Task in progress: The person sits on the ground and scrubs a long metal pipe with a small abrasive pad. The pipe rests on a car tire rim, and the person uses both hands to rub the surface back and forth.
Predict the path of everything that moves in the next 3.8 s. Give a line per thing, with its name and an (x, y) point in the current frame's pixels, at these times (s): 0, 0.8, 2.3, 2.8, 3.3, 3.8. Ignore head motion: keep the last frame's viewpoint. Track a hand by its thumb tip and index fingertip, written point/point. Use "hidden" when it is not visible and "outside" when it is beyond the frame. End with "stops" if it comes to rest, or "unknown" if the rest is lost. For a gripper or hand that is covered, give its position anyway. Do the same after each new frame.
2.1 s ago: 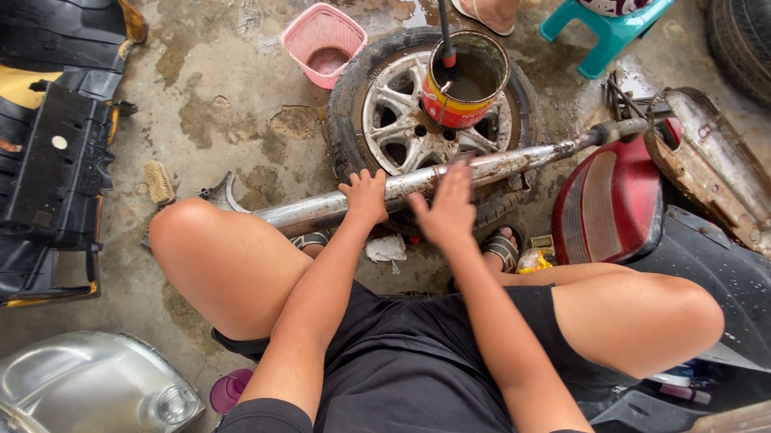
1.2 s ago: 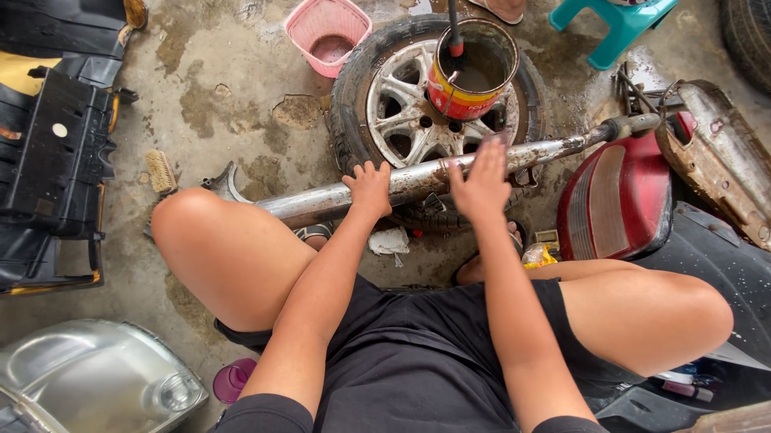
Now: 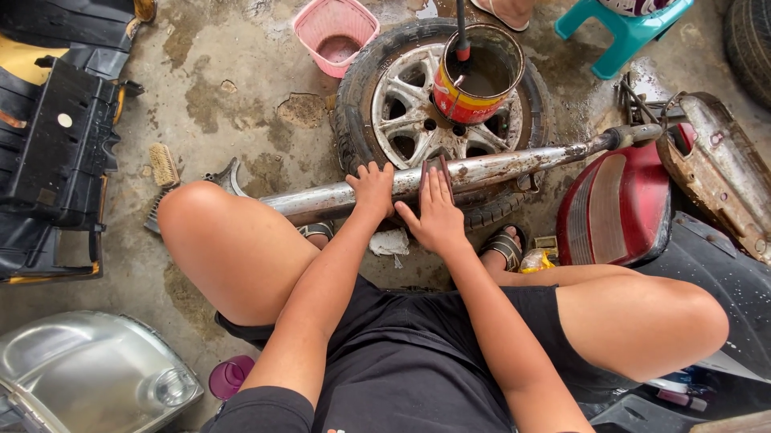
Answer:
right hand: (395, 205)/(426, 177) (395, 206)/(426, 178) (393, 204)/(426, 172) (394, 211)/(426, 179) (387, 191)/(423, 162) (389, 202)/(423, 173)

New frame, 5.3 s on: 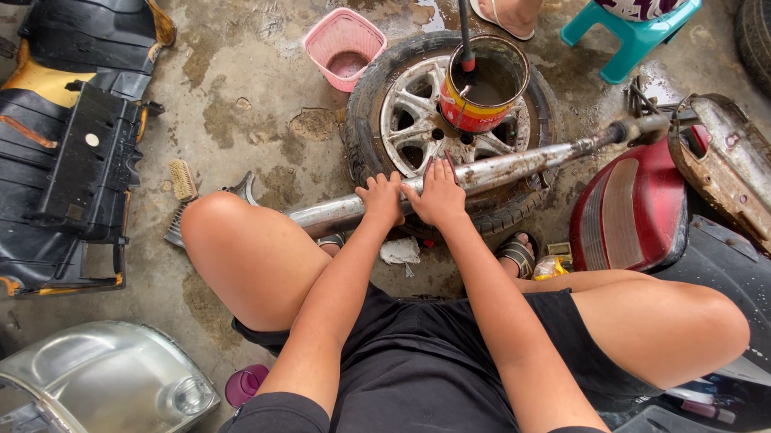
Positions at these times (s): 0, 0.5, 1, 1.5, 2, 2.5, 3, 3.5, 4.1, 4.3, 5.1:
small dark abrasive pad: (440, 167) (440, 186) (441, 173) (439, 166) (440, 186) (442, 167) (443, 173) (443, 181) (442, 184) (443, 174) (445, 172)
right hand: (402, 188)/(432, 166) (401, 221)/(431, 190) (402, 203)/(434, 175) (400, 192)/(431, 166) (403, 222)/(433, 190) (404, 193)/(435, 169) (404, 204)/(434, 176) (403, 213)/(434, 185) (403, 222)/(433, 189) (406, 206)/(435, 178) (403, 205)/(437, 177)

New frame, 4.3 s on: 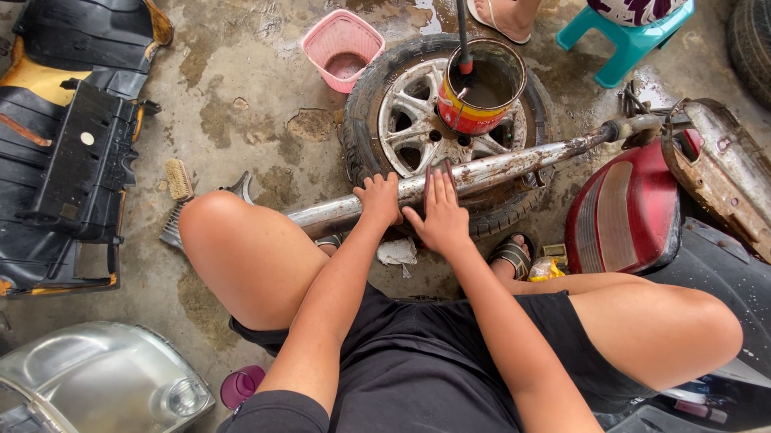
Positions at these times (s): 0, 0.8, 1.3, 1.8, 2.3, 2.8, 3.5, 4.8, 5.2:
small dark abrasive pad: (440, 176) (442, 173) (454, 173) (463, 171) (464, 170) (459, 171) (458, 174) (430, 182) (421, 189)
right hand: (403, 207)/(431, 179) (400, 206)/(433, 178) (412, 202)/(445, 172) (423, 196)/(455, 168) (421, 199)/(455, 168) (413, 199)/(449, 173) (415, 199)/(449, 174) (397, 214)/(420, 183) (387, 225)/(412, 190)

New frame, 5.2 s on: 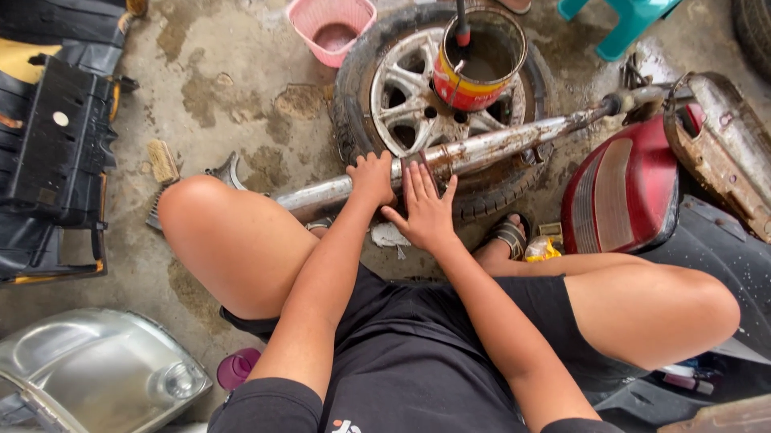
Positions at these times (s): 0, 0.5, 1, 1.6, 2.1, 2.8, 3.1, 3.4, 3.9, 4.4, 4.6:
small dark abrasive pad: (416, 170) (428, 164) (445, 164) (447, 144) (447, 144) (445, 152) (449, 152) (454, 142) (449, 151) (447, 148) (451, 165)
right hand: (381, 208)/(406, 171) (387, 195)/(417, 163) (406, 196)/(436, 164) (405, 171)/(438, 143) (406, 166)/(438, 141) (403, 180)/(434, 150) (404, 182)/(439, 152) (412, 164)/(444, 142) (408, 183)/(437, 153) (408, 166)/(437, 145) (411, 193)/(441, 164)

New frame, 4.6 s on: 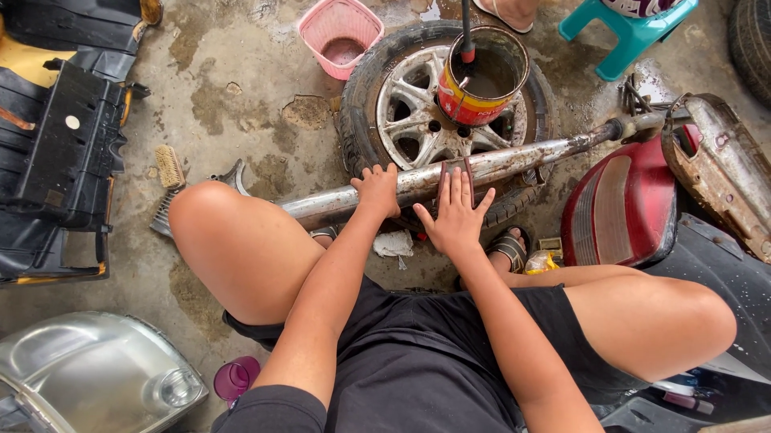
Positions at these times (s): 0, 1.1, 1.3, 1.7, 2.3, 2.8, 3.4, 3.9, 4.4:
small dark abrasive pad: (455, 177) (454, 166) (483, 148) (454, 158) (465, 152) (476, 146) (481, 153) (483, 166) (430, 171)
right hand: (416, 203)/(446, 176) (415, 201)/(446, 169) (447, 173)/(474, 152) (427, 179)/(444, 155) (430, 190)/(455, 152) (445, 167)/(465, 146) (446, 202)/(472, 154) (448, 220)/(475, 167) (396, 215)/(419, 177)

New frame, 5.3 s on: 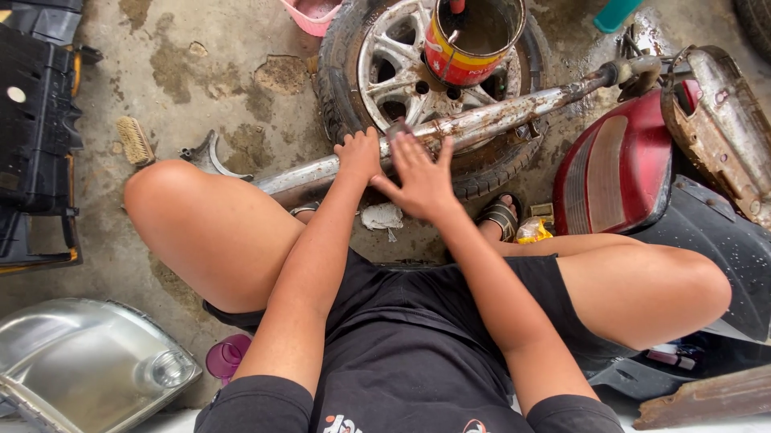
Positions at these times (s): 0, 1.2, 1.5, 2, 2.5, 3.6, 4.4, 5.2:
long rusty chrome exhaust pipe: (404, 144) (416, 150) (418, 152) (415, 149) (415, 148) (416, 147) (420, 150) (414, 149)
small dark abrasive pad: (400, 137) (487, 118) (515, 118) (499, 117) (490, 119) (461, 120) (565, 102) (531, 111)
right hand: (367, 177)/(390, 142) (446, 135)/(480, 116) (463, 131)/(511, 112) (451, 134)/(489, 114) (446, 148)/(477, 118) (420, 157)/(447, 122) (518, 119)/(553, 96) (470, 138)/(519, 111)

